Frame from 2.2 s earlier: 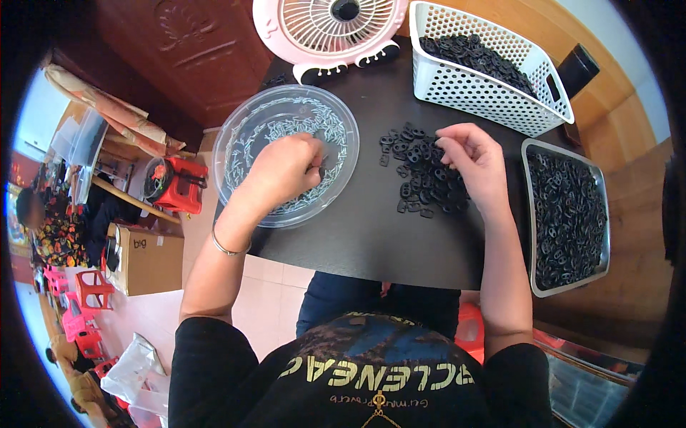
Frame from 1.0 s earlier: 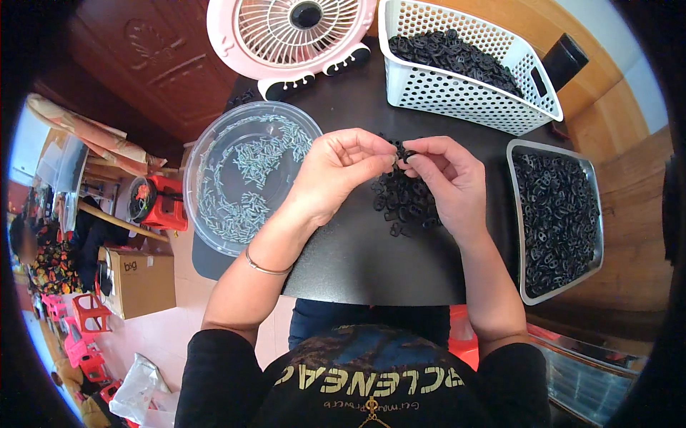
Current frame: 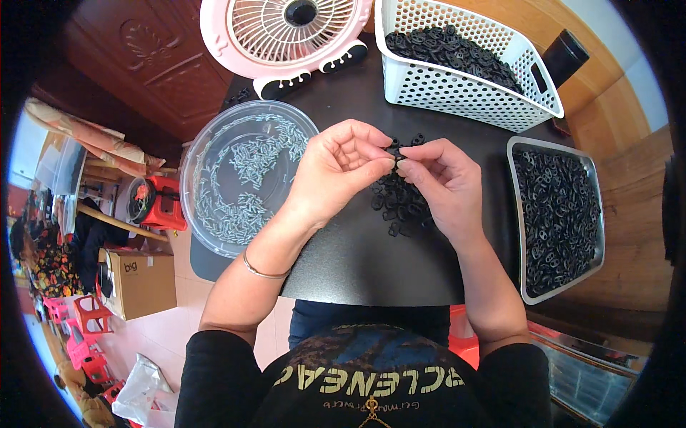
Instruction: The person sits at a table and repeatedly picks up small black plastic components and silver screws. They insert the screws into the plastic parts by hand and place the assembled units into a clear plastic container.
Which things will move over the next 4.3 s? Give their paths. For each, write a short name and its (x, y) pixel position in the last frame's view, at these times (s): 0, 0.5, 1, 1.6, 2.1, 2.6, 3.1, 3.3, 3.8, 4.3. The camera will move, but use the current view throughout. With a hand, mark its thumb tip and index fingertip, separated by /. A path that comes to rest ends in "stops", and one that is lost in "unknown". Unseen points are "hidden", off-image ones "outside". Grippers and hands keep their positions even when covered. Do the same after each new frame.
small silver spring-like screw: (393, 158) (394, 153) (393, 154) (412, 141) (407, 150) (407, 150) (409, 147) (407, 147) (405, 148) hidden
small black plastic insert: (399, 156) (404, 149) (399, 153) (419, 140) (412, 147) (412, 146) (415, 144) (413, 144) (411, 147) (407, 148)
black plastic cord-lock housing: hidden hidden hidden hidden hidden (378, 195) (373, 201) (378, 186) (390, 147) (393, 147)
left hand: (388, 164)/(387, 142) (385, 149)/(386, 150) (387, 155)/(387, 158) (366, 160)/(363, 149) (366, 179)/(360, 166) (378, 203)/(374, 187) (371, 204)/(369, 190) (376, 193)/(373, 181) (380, 152)/(378, 136) (380, 150)/(378, 128)
right hand: (405, 165)/(405, 154) (411, 154)/(408, 144) (406, 158)/(405, 147) (425, 144)/(417, 134) (416, 147)/(409, 142) (415, 148)/(408, 142) (414, 150)/(412, 140) stops

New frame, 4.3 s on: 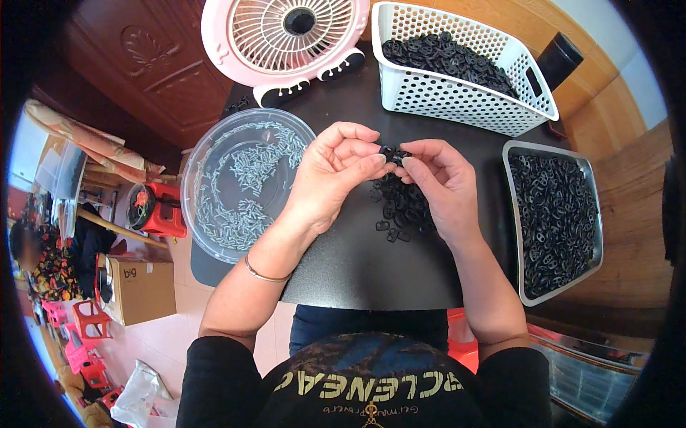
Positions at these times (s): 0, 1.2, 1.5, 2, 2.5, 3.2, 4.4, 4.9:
left hand: (377, 157)/(375, 135) (385, 166)/(384, 148) (389, 167)/(389, 150) (381, 159)/(388, 149) (383, 159)/(381, 139) (383, 163)/(381, 140) (380, 159)/(383, 140) (386, 161)/(393, 146)
right hand: (410, 160)/(405, 149) (405, 167)/(409, 149) (406, 167)/(412, 149) (396, 176)/(401, 143) (387, 182)/(389, 149) (387, 183)/(391, 153) (392, 173)/(393, 144) (404, 165)/(399, 149)

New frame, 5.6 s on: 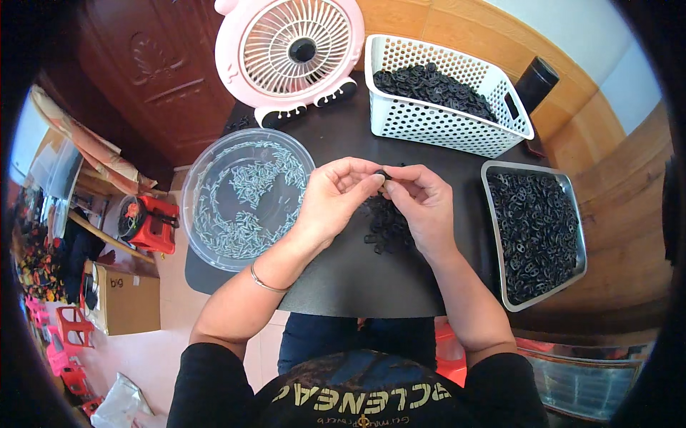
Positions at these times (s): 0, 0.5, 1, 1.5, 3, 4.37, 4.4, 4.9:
left hand: (379, 179)/(382, 169) (375, 173)/(379, 169) (371, 170)/(378, 160) (376, 176)/(380, 163) (369, 172)/(372, 158) (370, 174)/(380, 164) (370, 173)/(380, 165) (370, 173)/(376, 168)

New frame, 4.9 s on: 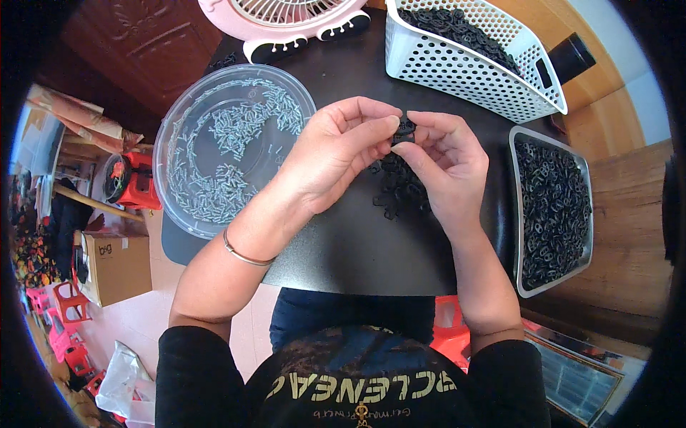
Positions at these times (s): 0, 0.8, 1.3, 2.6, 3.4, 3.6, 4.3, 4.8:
black plastic cord-lock housing: (404, 129) (402, 132) (403, 135) (432, 118) hidden hidden hidden hidden
left hand: (390, 120)/(397, 115) (389, 124)/(396, 120) (390, 125)/(394, 122) (357, 134)/(371, 119) unknown
right hand: (401, 146)/(410, 116) (399, 149)/(409, 124) (396, 149)/(406, 123) (422, 130)/(435, 108) (478, 157)/(491, 135) (463, 228)/(465, 221) (448, 238)/(448, 232) (447, 141)/(447, 126)

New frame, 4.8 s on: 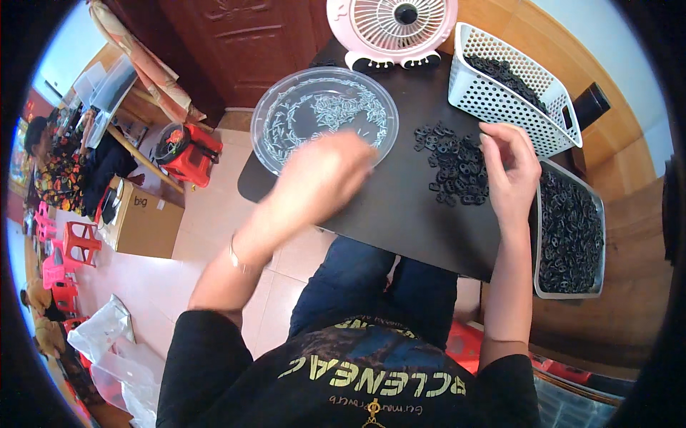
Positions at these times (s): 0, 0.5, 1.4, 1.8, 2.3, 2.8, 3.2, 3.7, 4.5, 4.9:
small black plastic insert: hidden hidden hidden (444, 201) (466, 134) (465, 138) (462, 137) (455, 141) (451, 143) (456, 141)
left hand: (362, 178)/(369, 164) (353, 136)/(357, 133) (361, 121)/(360, 118) (459, 139)/(459, 135) (444, 130)/(449, 129) (440, 132)/(442, 123) (442, 137)/(443, 125) (442, 140)/(443, 127) (443, 143)/(443, 128) (443, 129)/(444, 133)
right hand: (488, 140)/(488, 130) (478, 148)/(477, 140) (458, 204)/(459, 196) (451, 208)/(454, 197) (473, 138)/(472, 134) (469, 143)/(466, 130) (466, 143)/(463, 129) (460, 149)/(459, 136) (457, 149)/(454, 138) (460, 148)/(459, 134)

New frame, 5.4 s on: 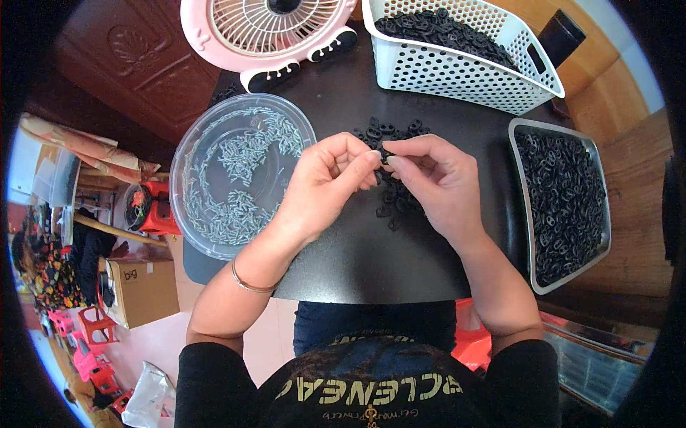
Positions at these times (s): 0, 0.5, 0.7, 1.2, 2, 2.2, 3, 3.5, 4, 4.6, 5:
small silver spring-like screw: (383, 160) (387, 159) (385, 154) (397, 137) (407, 137) (403, 139) (401, 142) (396, 147) (395, 149) hidden hidden
small black plastic insert: (387, 154) (390, 151) (392, 148) (405, 136) (414, 137) (411, 139) (408, 140) (401, 143) stops
black plastic cord-lock housing: hidden hidden hidden hidden (385, 184) (383, 180) (383, 169) (388, 145) stops
left hand: (376, 155)/(375, 164) (379, 162)/(378, 157) (379, 159)/(377, 156) (381, 221)/(388, 196) (382, 193)/(384, 173) (381, 188)/(381, 170) (381, 176)/(385, 165) (378, 159)/(380, 145) (373, 153)/(379, 133) (366, 148)/(370, 129) (371, 153)/(370, 134)
right hand: (395, 162)/(390, 146) (399, 159)/(391, 143) (403, 154)/(395, 138) (407, 148)/(401, 129) (412, 144)/(410, 132) (411, 145)/(408, 132) (411, 147)/(407, 135) (406, 155)/(404, 139) (405, 157)/(402, 142) stops

